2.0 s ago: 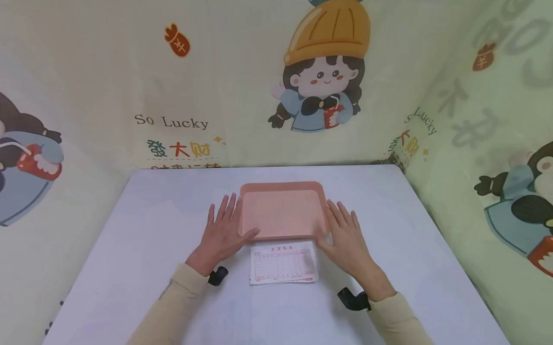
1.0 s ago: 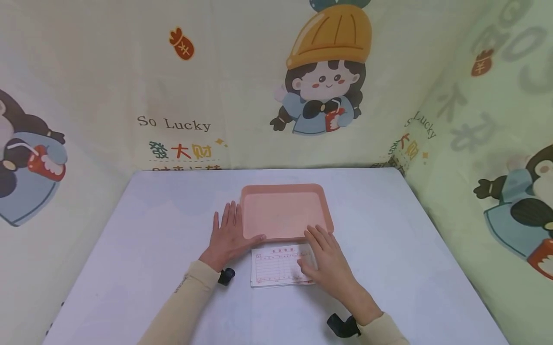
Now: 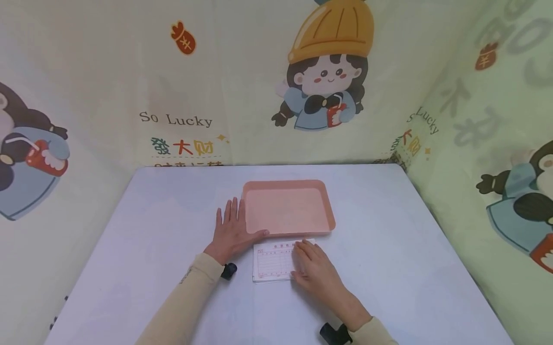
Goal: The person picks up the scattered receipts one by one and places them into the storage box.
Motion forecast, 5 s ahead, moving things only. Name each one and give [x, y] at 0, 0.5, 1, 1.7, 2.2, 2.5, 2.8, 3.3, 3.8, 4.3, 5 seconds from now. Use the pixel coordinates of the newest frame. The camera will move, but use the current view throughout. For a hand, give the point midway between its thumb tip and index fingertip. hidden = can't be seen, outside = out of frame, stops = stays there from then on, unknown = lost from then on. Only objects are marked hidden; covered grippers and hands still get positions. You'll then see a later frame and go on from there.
white receipt with red print: [285, 260] [285, 260] [286, 260] [286, 254] [288, 250] [291, 249] [296, 244] [301, 230] [302, 219] [300, 214] [296, 212]
right hand: [294, 263] [291, 273] [290, 277] [294, 269] [295, 263] [299, 260] [304, 256] [305, 244] [307, 234] [304, 227] [297, 223]

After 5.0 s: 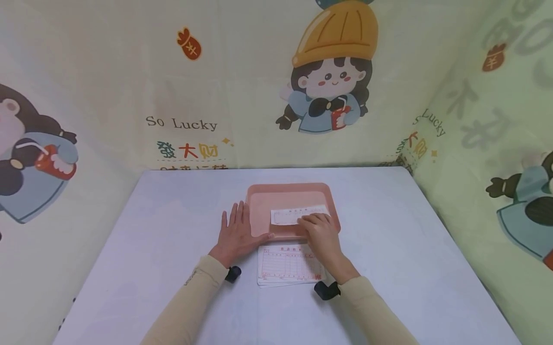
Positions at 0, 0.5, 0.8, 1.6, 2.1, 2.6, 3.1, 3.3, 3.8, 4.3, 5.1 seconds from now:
right hand: [302, 226] [298, 226] [300, 223] [303, 235] [304, 245] [306, 255] [303, 264] [302, 268] [297, 277] [296, 279] [300, 278]

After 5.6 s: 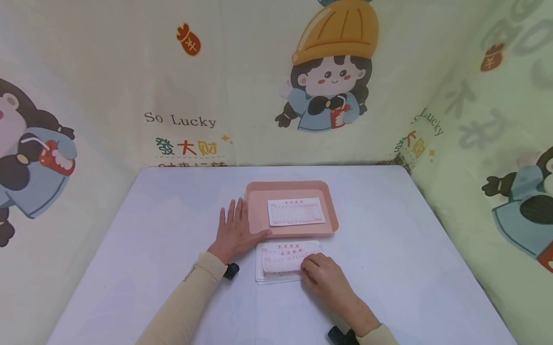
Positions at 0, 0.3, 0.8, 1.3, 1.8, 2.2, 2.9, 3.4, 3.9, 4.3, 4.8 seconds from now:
white receipt with red print: [292, 261] [292, 259] [294, 259] [297, 258] [300, 255] [300, 249] [304, 233] [301, 220] [298, 213] stops
right hand: [303, 275] [301, 272] [304, 269] [307, 266] [312, 261] [313, 256] [313, 240] [311, 229] [306, 220] [303, 218] [302, 218]

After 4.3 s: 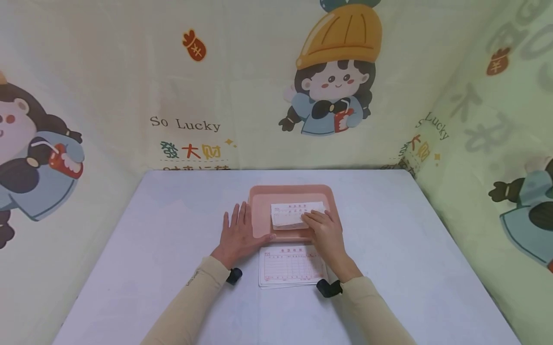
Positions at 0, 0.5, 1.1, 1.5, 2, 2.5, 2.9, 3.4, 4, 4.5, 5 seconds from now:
right hand: [306, 222] [305, 222] [308, 221] [311, 226] [314, 237] [311, 251] [312, 261] [309, 266] [305, 269] [303, 273] [300, 277]

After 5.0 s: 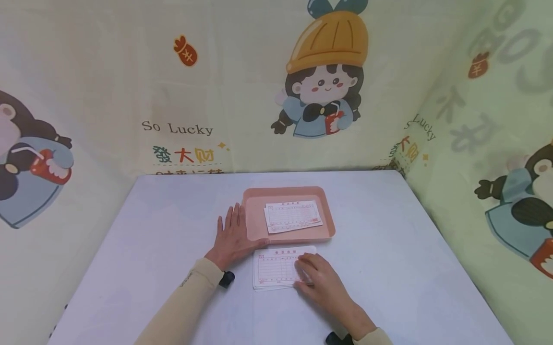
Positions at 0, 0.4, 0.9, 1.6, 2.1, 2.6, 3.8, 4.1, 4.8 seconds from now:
white receipt with red print: [285, 266] [286, 266] [286, 265] [288, 260] [290, 259] [291, 259] [291, 257] [292, 257] [294, 253]
right hand: [294, 278] [291, 280] [291, 280] [295, 279] [300, 277] [300, 276] [299, 273] [300, 271] [304, 265]

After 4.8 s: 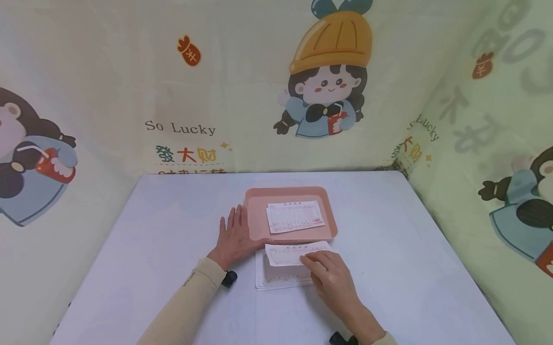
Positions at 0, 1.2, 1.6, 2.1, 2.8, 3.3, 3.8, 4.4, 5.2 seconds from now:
white receipt with red print: [297, 254] [304, 229] [303, 224] [300, 218] stops
right hand: [307, 266] [310, 243] [308, 239] [305, 227] [302, 226] [303, 229] [309, 235] [307, 249] [309, 259]

